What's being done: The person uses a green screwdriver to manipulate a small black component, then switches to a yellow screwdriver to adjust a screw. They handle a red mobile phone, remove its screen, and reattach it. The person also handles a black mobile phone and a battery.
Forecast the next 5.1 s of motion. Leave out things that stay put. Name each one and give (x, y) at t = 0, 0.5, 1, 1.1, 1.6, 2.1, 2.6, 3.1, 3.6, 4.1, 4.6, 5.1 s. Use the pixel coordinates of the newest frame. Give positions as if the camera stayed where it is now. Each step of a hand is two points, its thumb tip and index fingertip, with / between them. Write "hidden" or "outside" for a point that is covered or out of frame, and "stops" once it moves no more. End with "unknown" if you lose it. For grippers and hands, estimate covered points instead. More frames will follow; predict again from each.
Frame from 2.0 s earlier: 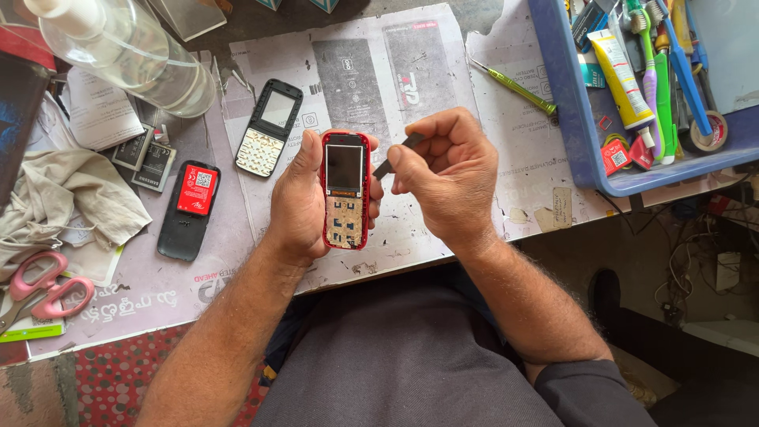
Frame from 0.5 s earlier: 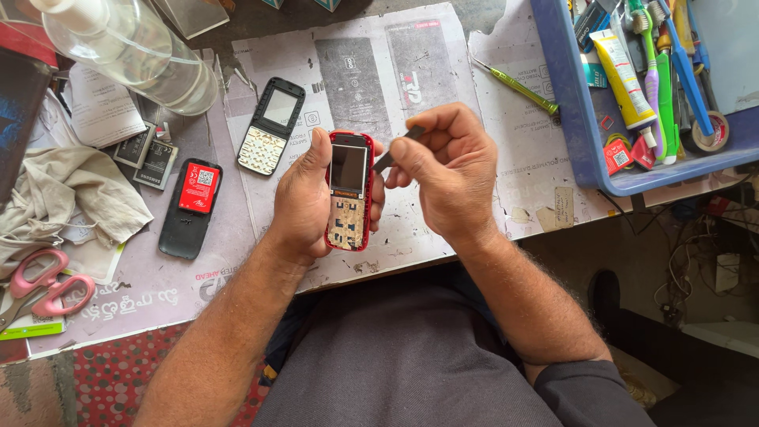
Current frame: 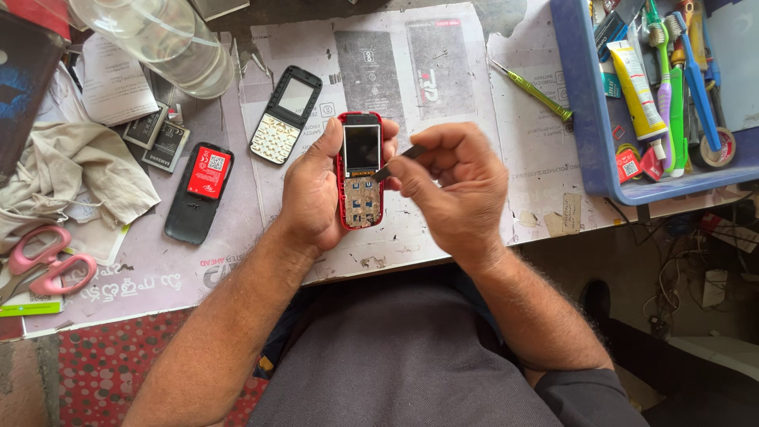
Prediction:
red mobile phone with exposed screen and circuit board: (361, 171) (364, 158) (368, 152) (366, 152) (370, 154) (362, 177) (369, 193) (371, 190) (370, 186) (364, 183) (366, 179) (364, 171)
flat black pry tool: (397, 164) (390, 169) (400, 168) (401, 168) (390, 195) (379, 222) (375, 223) (372, 224) (368, 225) (387, 217) (405, 211) (397, 208)
left hand: (327, 117)/(390, 128) (319, 134)/(372, 112) (335, 148)/(372, 106) (333, 147)/(370, 105) (352, 172)/(365, 111) (341, 204)/(341, 138) (352, 231)/(345, 153) (355, 229)/(348, 157) (352, 218)/(348, 150) (334, 196)/(345, 138) (338, 196)/(346, 134) (340, 193)/(342, 129)
right hand: (399, 165)/(418, 145) (386, 170)/(411, 155) (382, 171)/(410, 162) (382, 173)/(410, 163) (381, 184)/(397, 174) (378, 231)/(391, 228) (385, 227)/(407, 209) (379, 226)/(399, 216) (377, 234)/(379, 233) (410, 213)/(425, 200) (405, 212)/(423, 196) (397, 216)/(409, 214)

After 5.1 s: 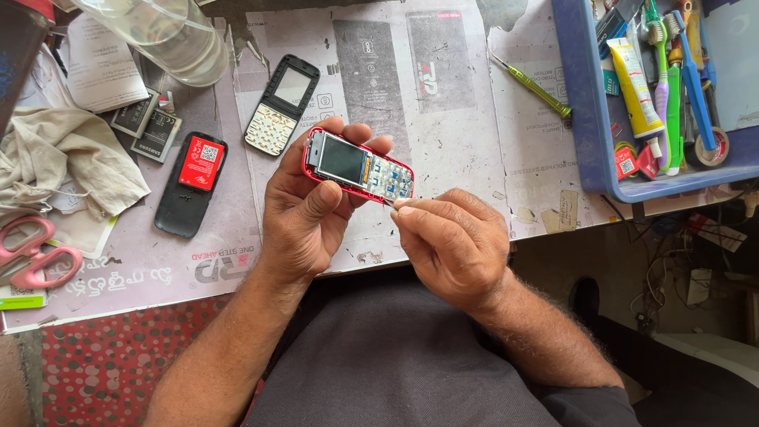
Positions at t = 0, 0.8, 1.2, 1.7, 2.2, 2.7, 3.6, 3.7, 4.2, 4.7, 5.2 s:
flat black pry tool: (391, 204) (387, 205) (385, 205) (384, 206) (385, 206) (387, 204) (469, 160) (464, 156) (467, 148) stops
left hand: (334, 189)/(336, 125) (327, 180)/(328, 124) (329, 180)/(327, 123) (329, 182)/(328, 127) (329, 178)/(329, 126) (329, 179)/(336, 128) (317, 162)/(327, 113) (318, 161)/(328, 114) (318, 172)/(329, 117) (287, 165)/(340, 126) (270, 152)/(340, 138)
right hand: (391, 213)/(403, 209) (386, 221)/(386, 216) (383, 219)/(385, 214) (386, 222)/(387, 220) (390, 223)/(388, 222) (395, 222)/(392, 219) (458, 166)/(473, 124) (456, 161)/(478, 116) (377, 208)/(398, 160) (379, 204)/(399, 162) (377, 208)/(398, 170)

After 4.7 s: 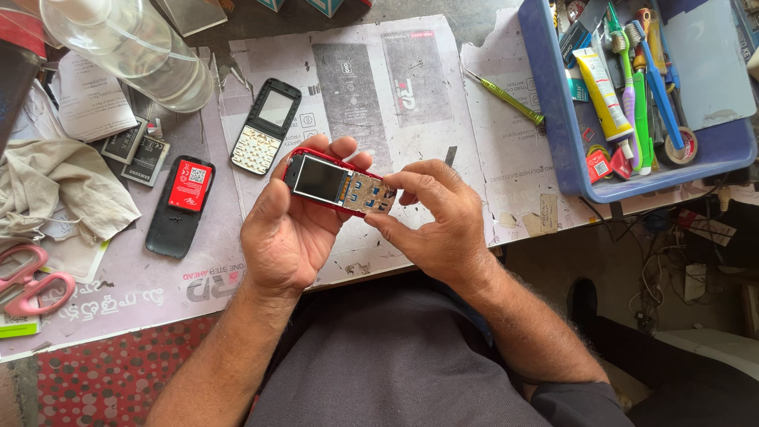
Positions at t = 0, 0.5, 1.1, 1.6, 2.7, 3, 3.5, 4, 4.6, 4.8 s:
red mobile phone with exposed screen and circuit board: (340, 185) (341, 191) (348, 187) (351, 189) (330, 189) (314, 187) (307, 185) (310, 178) (329, 175) (334, 171)
flat black pry tool: (449, 159) (449, 159) (449, 159) (449, 159) (449, 159) (440, 174) (430, 165) (431, 175) (445, 162) (445, 162)
left hand: (272, 184)/(325, 144) (256, 171)/(325, 155) (326, 217)/(338, 140) (346, 204)/(342, 147) (298, 170)/(339, 154) (308, 189)/(323, 157) (314, 203)/(314, 160) (308, 200)/(313, 150) (330, 200)/(336, 142) (333, 192)/(342, 140)
right hand: (367, 218)/(385, 176) (366, 221)/(384, 184) (375, 220)/(393, 186) (373, 229)/(390, 189) (416, 193)/(423, 162) (427, 189)/(438, 151) (451, 170)/(438, 146) (447, 179)/(443, 170) (471, 162)/(474, 154) (532, 124)/(540, 109)

